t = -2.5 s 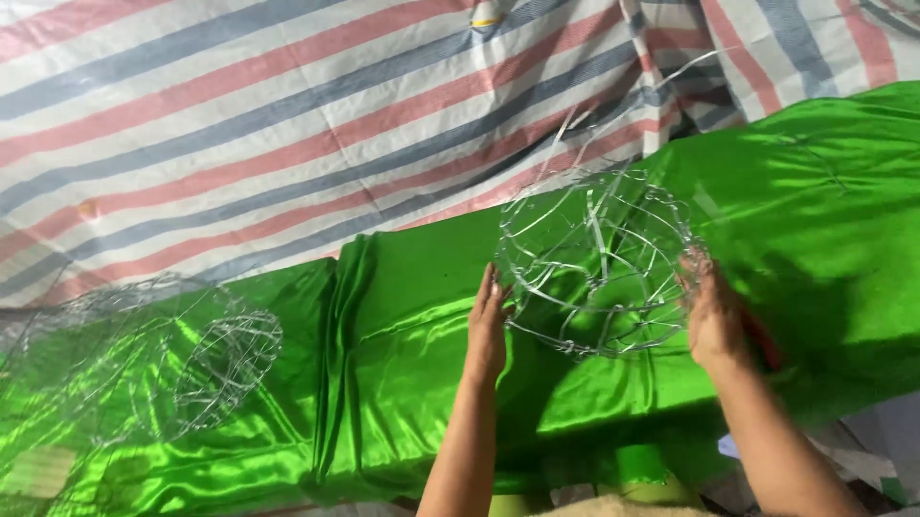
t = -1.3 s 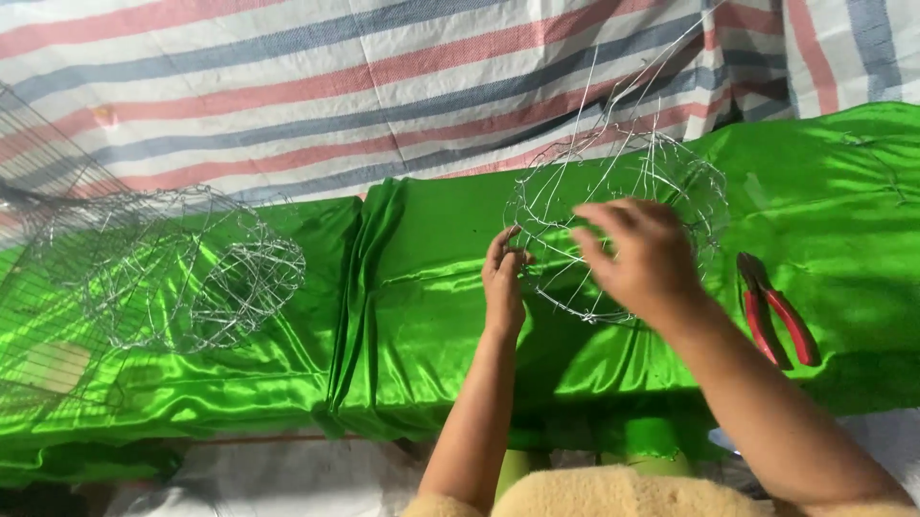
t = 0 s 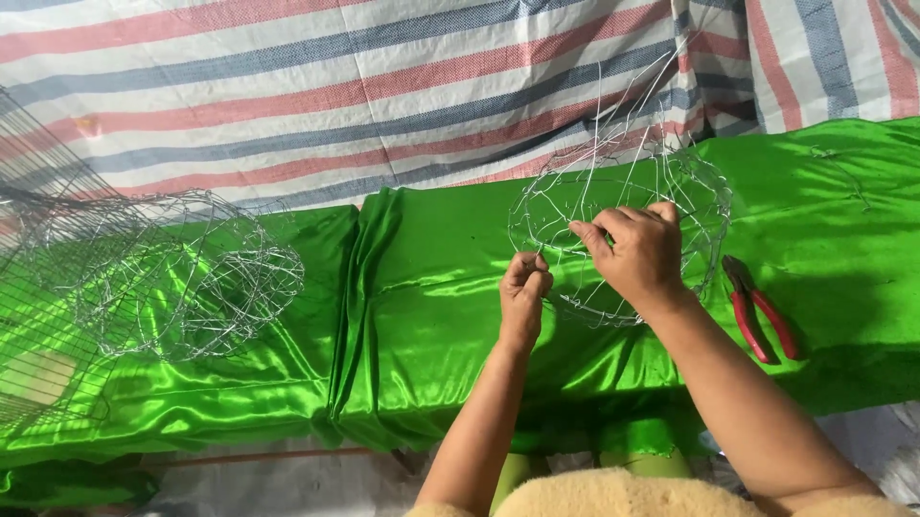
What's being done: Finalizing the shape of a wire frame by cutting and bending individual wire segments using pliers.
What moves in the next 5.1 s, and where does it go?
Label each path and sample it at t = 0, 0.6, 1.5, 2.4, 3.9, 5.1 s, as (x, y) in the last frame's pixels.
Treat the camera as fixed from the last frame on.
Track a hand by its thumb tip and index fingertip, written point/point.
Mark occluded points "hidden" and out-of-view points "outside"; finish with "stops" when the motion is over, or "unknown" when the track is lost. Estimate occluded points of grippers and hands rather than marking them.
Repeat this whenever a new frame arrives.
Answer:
round silver wire frame: (620, 230) (642, 226) (611, 229) (617, 232) stops
left hand: (546, 275)/(544, 266) (551, 247)/(527, 228) (585, 269)/(548, 257) (589, 282)/(574, 248) (597, 271)/(601, 261) (599, 274)/(611, 262)
right hand: (570, 224)/(596, 234) (594, 237)/(620, 232) (618, 258)/(623, 227) (613, 254)/(619, 257) (614, 258)/(616, 255) (617, 254)/(625, 244)

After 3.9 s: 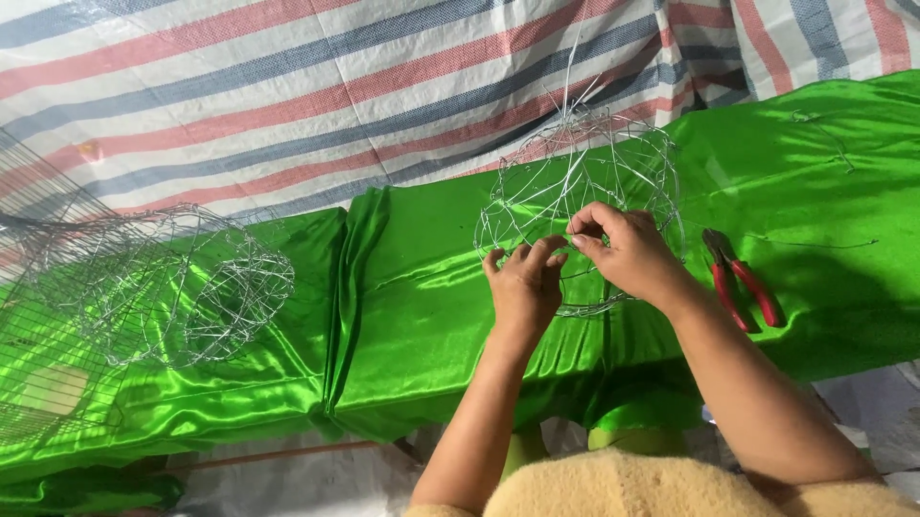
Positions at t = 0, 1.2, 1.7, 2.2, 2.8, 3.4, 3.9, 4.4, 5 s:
left hand: (561, 254)/(563, 244) (565, 257)/(574, 245) (570, 260)/(552, 234) (577, 263)/(561, 239) (550, 260)/(544, 230) (547, 260)/(551, 249) (551, 265)/(551, 262) (563, 272)/(557, 267) (570, 257)/(571, 266)

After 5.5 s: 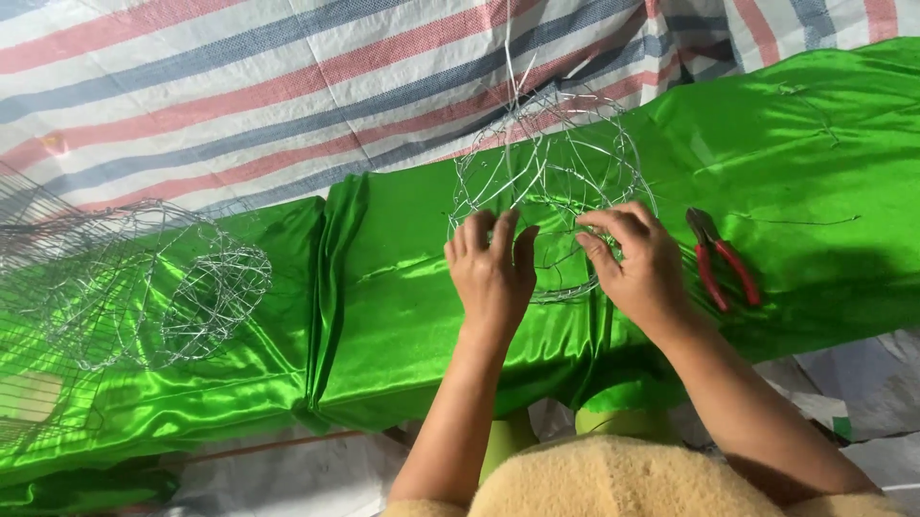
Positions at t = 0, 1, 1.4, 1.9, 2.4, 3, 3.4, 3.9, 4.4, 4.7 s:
round silver wire frame: (552, 194) (555, 196) (551, 197) (552, 197) (554, 196) (549, 196) (538, 192) (534, 190) (539, 194) (542, 192)
left hand: (533, 228)/(518, 214) (556, 242)/(550, 244) (555, 254)/(553, 238) (556, 249)/(561, 240) (559, 255)/(563, 244) (556, 252)/(553, 250) (556, 253)/(560, 242) (550, 245)/(555, 234) (530, 238)/(549, 223) (547, 257)/(550, 211)
right hand: (588, 231)/(584, 224) (563, 222)/(557, 216) (559, 223)/(561, 226) (572, 240)/(561, 230) (570, 232)/(566, 234) (563, 229)/(563, 228) (562, 223)/(563, 228) (555, 265)/(574, 212) (567, 252)/(554, 206) (576, 245)/(561, 186)

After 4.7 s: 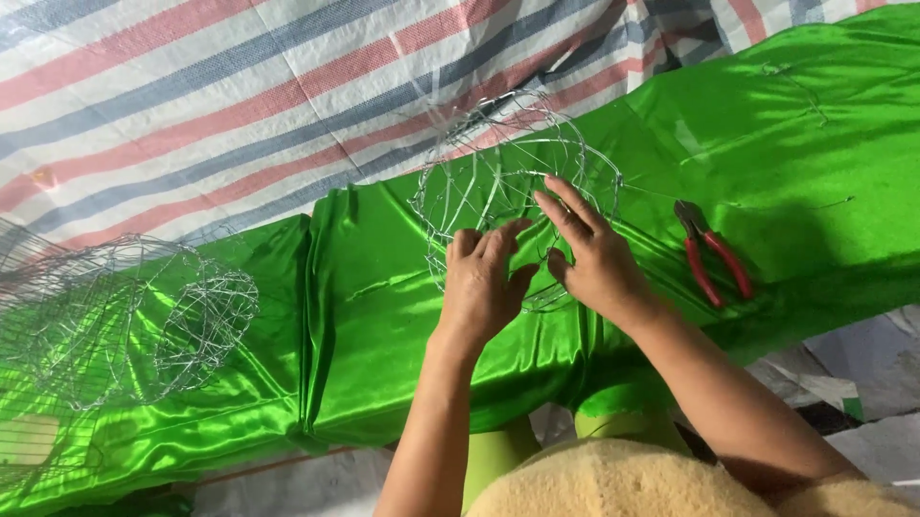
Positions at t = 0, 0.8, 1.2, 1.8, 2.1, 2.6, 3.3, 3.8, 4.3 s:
left hand: (527, 265)/(524, 218) (552, 273)/(536, 227) (564, 275)/(543, 234) (565, 275)/(544, 241) (562, 265)/(548, 244) (544, 253)/(546, 256) (540, 256)/(544, 238) (537, 249)/(547, 246) (549, 280)/(539, 227)
right hand: (558, 249)/(534, 192) (567, 249)/(535, 210) (563, 229)/(561, 224) (544, 218)/(545, 219) (539, 213)/(533, 217) (541, 217)/(536, 222) (545, 209)/(542, 216) (535, 206)/(536, 213) (674, 260)/(709, 253)

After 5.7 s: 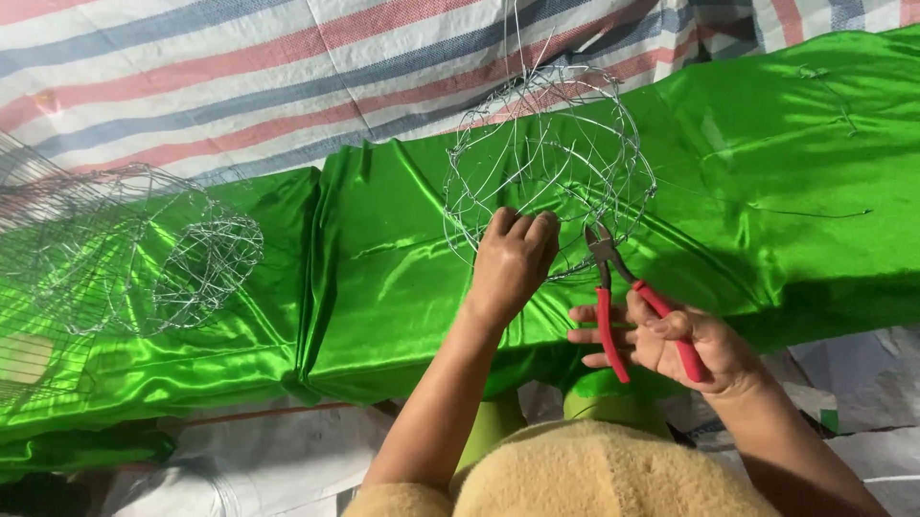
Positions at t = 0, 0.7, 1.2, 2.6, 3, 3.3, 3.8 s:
red-handled pliers: (628, 297) (618, 290) (628, 295) (657, 334) (650, 333) (647, 333) (626, 309)
left hand: (558, 228)/(552, 224) (559, 226)/(557, 218) (558, 232)/(560, 223) (576, 264)/(578, 253) (565, 264)/(570, 247) (561, 257)/(568, 249) (543, 234)/(542, 227)
right hand: (656, 329)/(644, 332) (661, 339)/(590, 303) (658, 322)/(588, 300) (658, 330)/(623, 339) (644, 332)/(631, 340) (647, 337)/(634, 343) (630, 313)/(625, 324)

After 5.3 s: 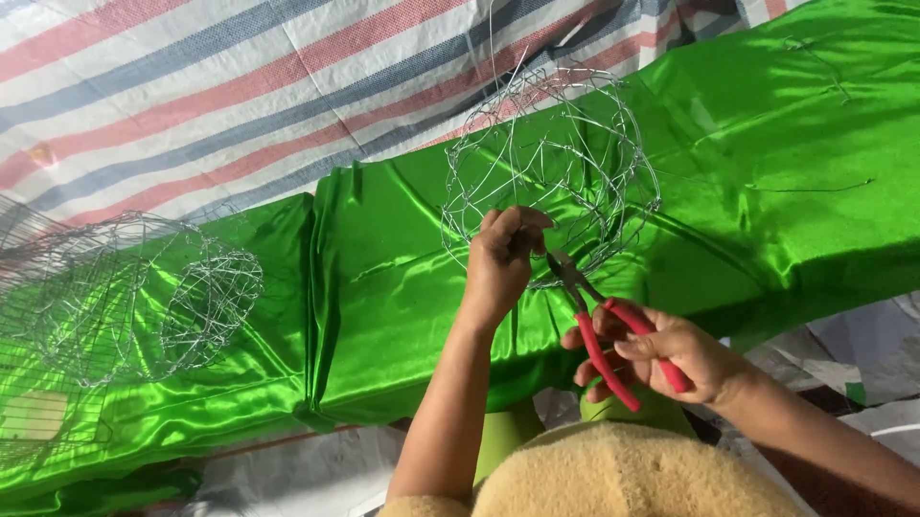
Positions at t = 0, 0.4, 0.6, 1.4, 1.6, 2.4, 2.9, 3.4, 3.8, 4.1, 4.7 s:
round silver wire frame: (551, 177) (549, 178) (550, 180) (553, 183) (552, 183) (560, 190) (554, 187) (557, 188) (540, 184) (536, 194) (547, 191)
red-handled pliers: (604, 320) (606, 304) (609, 306) (612, 301) (610, 287) (612, 265) (614, 319) (641, 286) (719, 269) (689, 224) (723, 239)
long thin wire piece: hidden hidden hidden hidden hidden (354, 246) (321, 255) (289, 250) (294, 266) hidden hidden
left hand: (532, 230)/(549, 226) (535, 233)/(548, 228) (536, 235)/(549, 229) (534, 238)/(549, 236) (535, 242)/(550, 239) (543, 246)/(557, 244) (539, 236)/(551, 232) (542, 225)/(541, 226) (530, 224)/(526, 224) (545, 227)/(540, 233) (563, 232)/(553, 230)
right hand: (613, 344)/(595, 326) (625, 356)/(587, 308) (626, 354)/(586, 305) (613, 324)/(607, 317) (615, 317)/(610, 311) (646, 273)/(626, 272) (608, 356)/(596, 325) (618, 325)/(622, 301) (693, 286)/(704, 283) (670, 247)/(692, 238) (581, 246)/(560, 231)

